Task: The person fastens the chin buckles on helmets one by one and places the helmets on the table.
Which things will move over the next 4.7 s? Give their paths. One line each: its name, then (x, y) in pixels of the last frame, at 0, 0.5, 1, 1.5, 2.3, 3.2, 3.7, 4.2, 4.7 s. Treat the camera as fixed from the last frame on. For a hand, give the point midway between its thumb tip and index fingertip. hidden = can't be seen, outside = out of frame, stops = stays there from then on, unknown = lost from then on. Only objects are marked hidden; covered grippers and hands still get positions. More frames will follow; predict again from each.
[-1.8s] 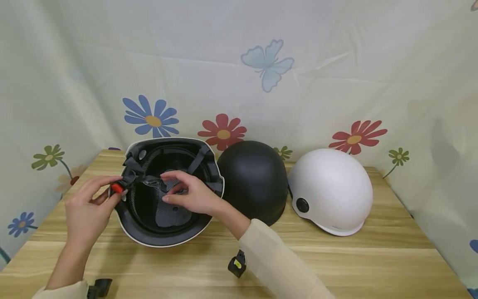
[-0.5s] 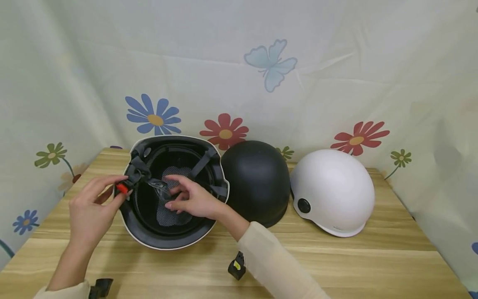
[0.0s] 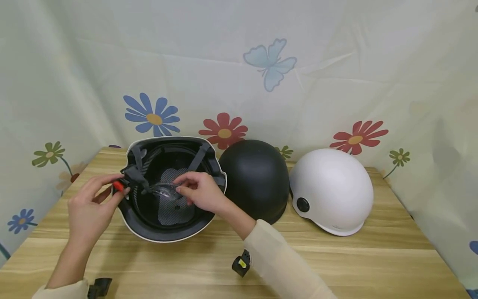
left hand: (124, 183) (122, 182) (123, 182) (122, 181) (123, 183) (123, 183) (121, 180) (114, 175) (111, 174)
right hand: (172, 187) (188, 180) (214, 176) (224, 186) (219, 197) (224, 201) (224, 199) (235, 207) (241, 202)

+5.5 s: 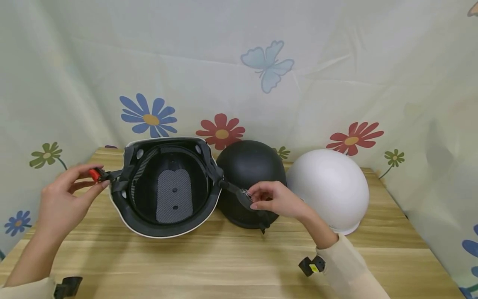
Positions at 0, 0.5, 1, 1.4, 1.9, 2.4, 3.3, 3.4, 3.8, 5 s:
left hand: (104, 174) (102, 174) (111, 177) (120, 179) (120, 180) (120, 178) (123, 182) (123, 182) (124, 180) (132, 186)
right hand: (245, 201) (248, 198) (245, 190) (242, 187) (243, 186) (250, 180) (248, 185) (247, 184) (245, 173) (223, 170)

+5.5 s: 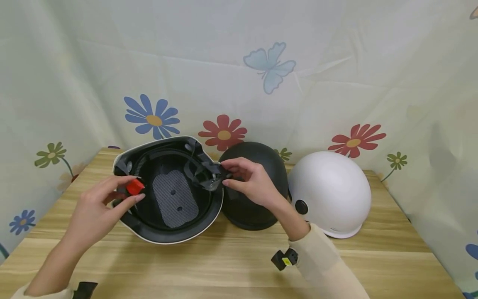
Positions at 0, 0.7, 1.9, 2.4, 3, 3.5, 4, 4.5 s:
left hand: (138, 189) (149, 198) (169, 202) stops
right hand: (219, 174) (203, 186) (193, 200) (190, 201) (189, 202) (190, 201) (189, 201) (184, 204)

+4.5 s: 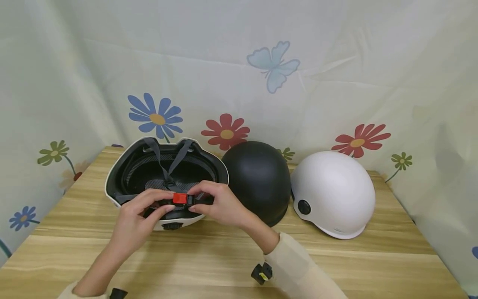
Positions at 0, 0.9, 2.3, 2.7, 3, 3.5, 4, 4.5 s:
left hand: (171, 202) (169, 215) (162, 215) (187, 225) (185, 225) (183, 225) stops
right hand: (187, 202) (199, 197) (214, 198) stops

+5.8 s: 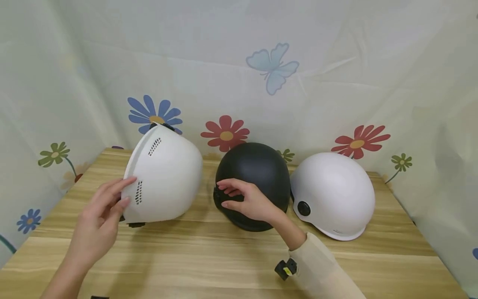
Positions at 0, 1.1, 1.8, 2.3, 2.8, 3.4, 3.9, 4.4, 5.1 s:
white helmet with red buckle: (162, 175) (159, 178) (161, 181) (161, 181) (161, 182) (163, 183) (165, 186) (166, 182) (170, 174)
left hand: (132, 188) (113, 177) (117, 185) (119, 186) (119, 190) (122, 193) (126, 193) (131, 188) (135, 179)
right hand: (216, 194) (212, 193) (211, 195) (209, 195) (206, 196) (204, 197) (201, 198) stops

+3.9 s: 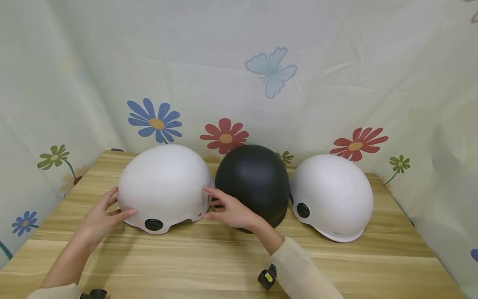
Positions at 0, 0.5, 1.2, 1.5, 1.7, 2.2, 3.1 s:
white helmet with red buckle: (165, 188) (166, 184) (170, 176) stops
left hand: (126, 195) (131, 190) (135, 181) (135, 181) (135, 183) (134, 186) (135, 189)
right hand: (201, 200) (200, 198) (198, 198) (199, 199) (202, 201) (218, 210) (290, 208)

